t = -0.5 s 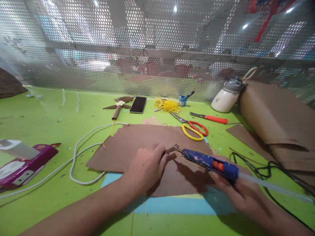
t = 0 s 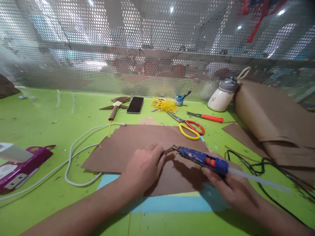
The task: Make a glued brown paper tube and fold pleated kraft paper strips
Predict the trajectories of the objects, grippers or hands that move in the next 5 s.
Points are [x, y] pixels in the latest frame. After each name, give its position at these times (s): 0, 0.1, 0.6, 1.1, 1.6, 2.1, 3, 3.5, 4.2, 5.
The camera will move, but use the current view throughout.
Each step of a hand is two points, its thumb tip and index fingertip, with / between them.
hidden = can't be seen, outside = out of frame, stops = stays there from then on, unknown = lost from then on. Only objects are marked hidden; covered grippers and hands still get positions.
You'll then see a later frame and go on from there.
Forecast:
blue hot glue gun: [204, 160] [205, 159] [208, 157] [208, 157] [208, 156] [208, 157] [212, 157] [209, 158] stops
left hand: [168, 155]/[161, 159] [167, 156]/[161, 159] [165, 154]/[160, 158] [166, 153]/[161, 157] [164, 154]/[161, 158] [163, 153]/[160, 158] [168, 153]/[170, 150] [169, 157]/[165, 155] [165, 154]/[166, 158] [164, 156]/[161, 159]
right hand: [204, 169]/[195, 162] [205, 168]/[196, 162] [208, 167]/[200, 161] [208, 168]/[198, 160] [208, 166]/[201, 162] [208, 167]/[196, 158] [212, 168]/[204, 169] [210, 168]/[201, 165] stops

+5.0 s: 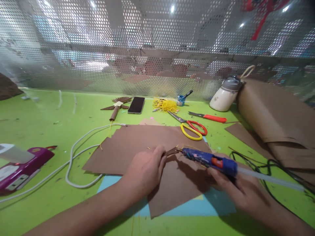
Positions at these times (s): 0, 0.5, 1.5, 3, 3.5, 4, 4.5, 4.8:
left hand: [166, 157]/[163, 160] [167, 157]/[163, 162] [166, 158]/[163, 162] [167, 155]/[168, 153] [163, 158]/[165, 151] [163, 158]/[166, 150] [163, 160]/[167, 153] [163, 159]/[165, 153]

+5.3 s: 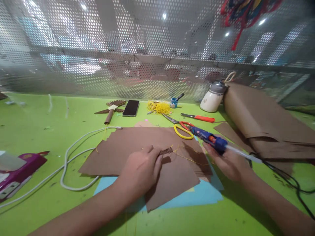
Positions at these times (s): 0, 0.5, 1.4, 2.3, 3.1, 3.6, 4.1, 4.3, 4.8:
blue hot glue gun: [210, 138] [193, 124] [194, 129] stops
brown kraft paper sheet: [170, 178] [170, 178] [169, 180] [172, 166] [172, 167] [171, 167] [171, 166] [171, 166] [168, 165]
small brown paper roll with yellow string: [166, 151] [171, 156] [155, 165] [159, 163] [158, 169] [158, 167] [158, 167] [158, 168] [157, 165]
left hand: [162, 157]/[163, 153] [166, 161]/[165, 162] [151, 171]/[147, 172] [154, 164]/[152, 165] [153, 171]/[152, 171] [153, 169]/[150, 170] [152, 169]/[148, 172] [152, 168]/[148, 172] [153, 168]/[155, 168]
right hand: [206, 146]/[205, 143] [195, 132]/[195, 127] [188, 183]/[184, 186] [191, 176]/[186, 179] [192, 177]/[183, 177] [184, 179]/[175, 175] [180, 177]/[178, 180] [177, 176]/[177, 180] [175, 167]/[176, 170]

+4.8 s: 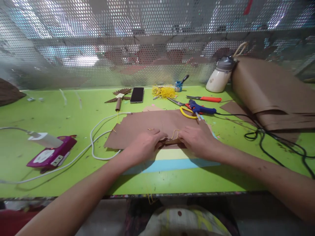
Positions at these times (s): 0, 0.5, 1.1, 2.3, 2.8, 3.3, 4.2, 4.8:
brown kraft paper sheet: [176, 138] [176, 138] [176, 137] [178, 139] [185, 138] [182, 139] stops
left hand: [163, 142]/[164, 142] [160, 142]/[161, 144] [167, 138]/[161, 144] [167, 138]/[161, 143] [167, 137]/[161, 143] [167, 138]/[161, 141] [167, 138]/[161, 139] [168, 143]/[168, 143]
right hand: [182, 140]/[182, 143] [182, 138]/[181, 141] [181, 136]/[180, 140] [186, 137]/[185, 141] [222, 141]/[221, 147] unknown

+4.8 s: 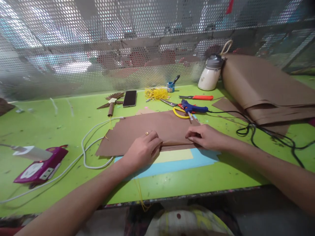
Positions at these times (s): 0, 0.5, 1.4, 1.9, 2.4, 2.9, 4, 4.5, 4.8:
left hand: [161, 146]/[162, 146] [163, 143]/[161, 146] [161, 139]/[163, 142] [163, 141]/[163, 142] [164, 141]/[163, 142] [163, 141]/[162, 142] [161, 137]/[163, 128] [162, 139]/[168, 127] [163, 138]/[169, 126]
right hand: [190, 138]/[188, 139] [191, 137]/[188, 141] [187, 138]/[183, 141] [187, 137]/[183, 139] [187, 136]/[185, 139] [187, 136]/[186, 139] [187, 139]/[188, 141] [185, 138]/[181, 138] [182, 138]/[180, 140]

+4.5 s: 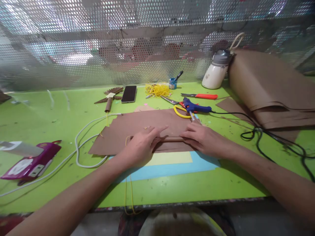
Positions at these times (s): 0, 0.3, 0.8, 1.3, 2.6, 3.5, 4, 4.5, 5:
left hand: [160, 140]/[168, 127] [161, 139]/[169, 126] [161, 139]/[167, 125] [158, 142]/[164, 125] [159, 143]/[160, 143] [159, 140]/[159, 143] [157, 141]/[160, 140] [155, 141]/[160, 140] [157, 139]/[158, 142]

